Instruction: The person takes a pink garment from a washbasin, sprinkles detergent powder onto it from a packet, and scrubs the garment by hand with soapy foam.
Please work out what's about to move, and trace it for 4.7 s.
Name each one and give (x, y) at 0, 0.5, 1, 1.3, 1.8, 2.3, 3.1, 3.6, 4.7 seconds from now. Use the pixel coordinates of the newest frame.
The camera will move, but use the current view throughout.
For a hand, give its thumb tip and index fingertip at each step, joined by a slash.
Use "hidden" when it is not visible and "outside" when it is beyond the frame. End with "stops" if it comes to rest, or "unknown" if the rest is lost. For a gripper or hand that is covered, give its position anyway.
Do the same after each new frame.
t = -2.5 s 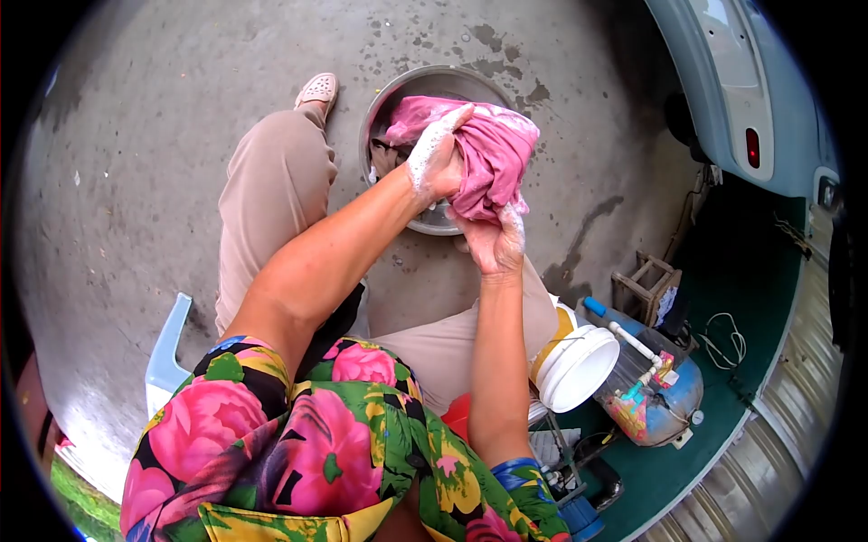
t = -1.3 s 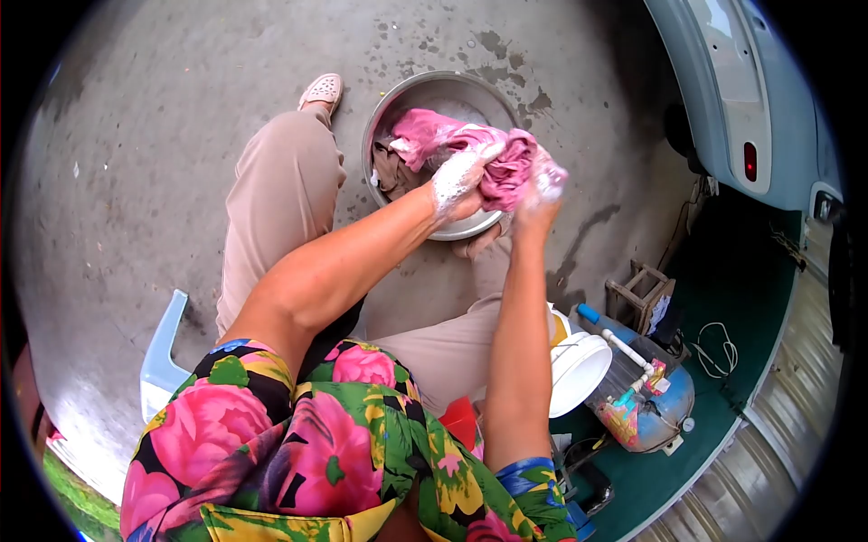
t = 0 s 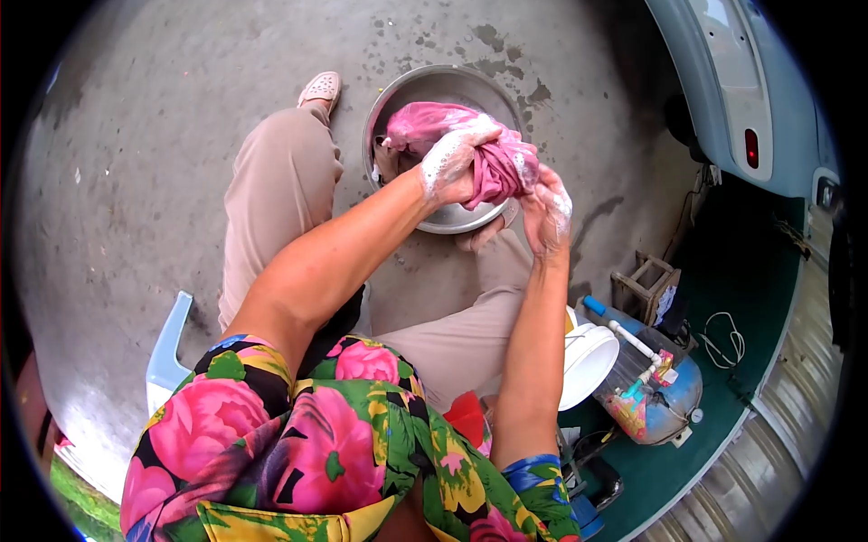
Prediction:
pink garment: (477, 152) (473, 160) (467, 152) (476, 157) (469, 162) (468, 170) (460, 167) (479, 173) (460, 167)
left hand: (498, 127)/(522, 138) (463, 105)/(503, 131) (491, 131)/(506, 139) (507, 144)/(519, 147) (489, 139)/(502, 148) (498, 154)/(509, 152) (463, 128)/(501, 144) (500, 154)/(511, 154) (470, 110)/(497, 133)
right hand: (532, 187)/(526, 169) (476, 191)/(509, 171) (465, 172)/(483, 157) (520, 148)/(530, 141) (465, 177)/(489, 162) (480, 172)/(495, 163) (452, 186)/(478, 168) (507, 159)/(521, 149) (436, 201)/(467, 173)

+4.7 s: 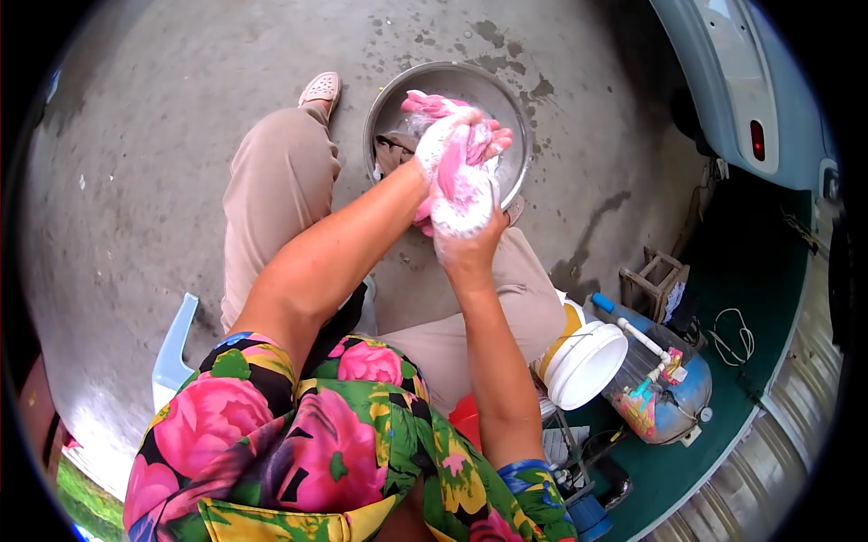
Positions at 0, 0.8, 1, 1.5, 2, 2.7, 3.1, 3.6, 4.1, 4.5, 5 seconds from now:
pink garment: (458, 163) (479, 150) (477, 158) (456, 140) (475, 144) (461, 149) (483, 144) (532, 147) (513, 138) (527, 135) (511, 136)
left hand: (468, 105)/(497, 127) (494, 118)/(516, 142) (493, 114)/(511, 141) (474, 130)/(496, 144) (504, 148)/(512, 141) (498, 131)/(512, 138) (505, 146)/(520, 146) (545, 116)/(557, 123) (524, 118)/(535, 124) (530, 92)/(548, 106) (522, 94)/(533, 103)
right hand: (433, 197)/(464, 168) (504, 169)/(521, 151) (507, 168)/(511, 159) (458, 180)/(463, 167) (511, 155)/(520, 150) (478, 166)/(498, 152) (506, 160)/(529, 153) (531, 167)/(566, 132) (504, 155)/(517, 142) (519, 151)/(543, 131) (506, 145)/(528, 136)

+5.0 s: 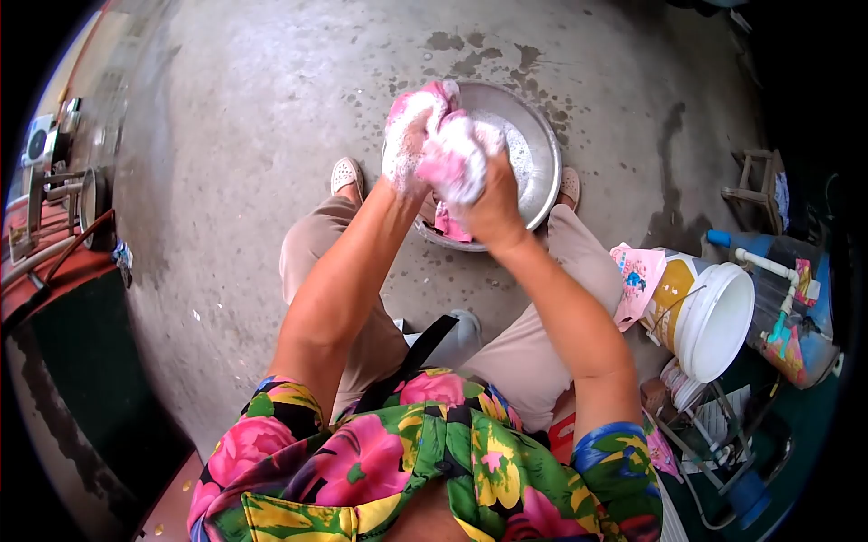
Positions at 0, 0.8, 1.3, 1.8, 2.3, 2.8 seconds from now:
pink garment: (441, 146) (482, 136) (473, 129) (471, 124) (465, 149) (468, 137)
left hand: (428, 102)/(445, 100) (433, 104)/(456, 90) (411, 88)/(433, 76) (393, 84)/(410, 70) (465, 144)/(468, 107) (395, 80)/(457, 98)
right hand: (435, 160)/(450, 136) (549, 98)/(542, 92) (530, 96)/(524, 88) (554, 115)/(547, 95) (487, 128)/(467, 122) (519, 118)/(503, 103)

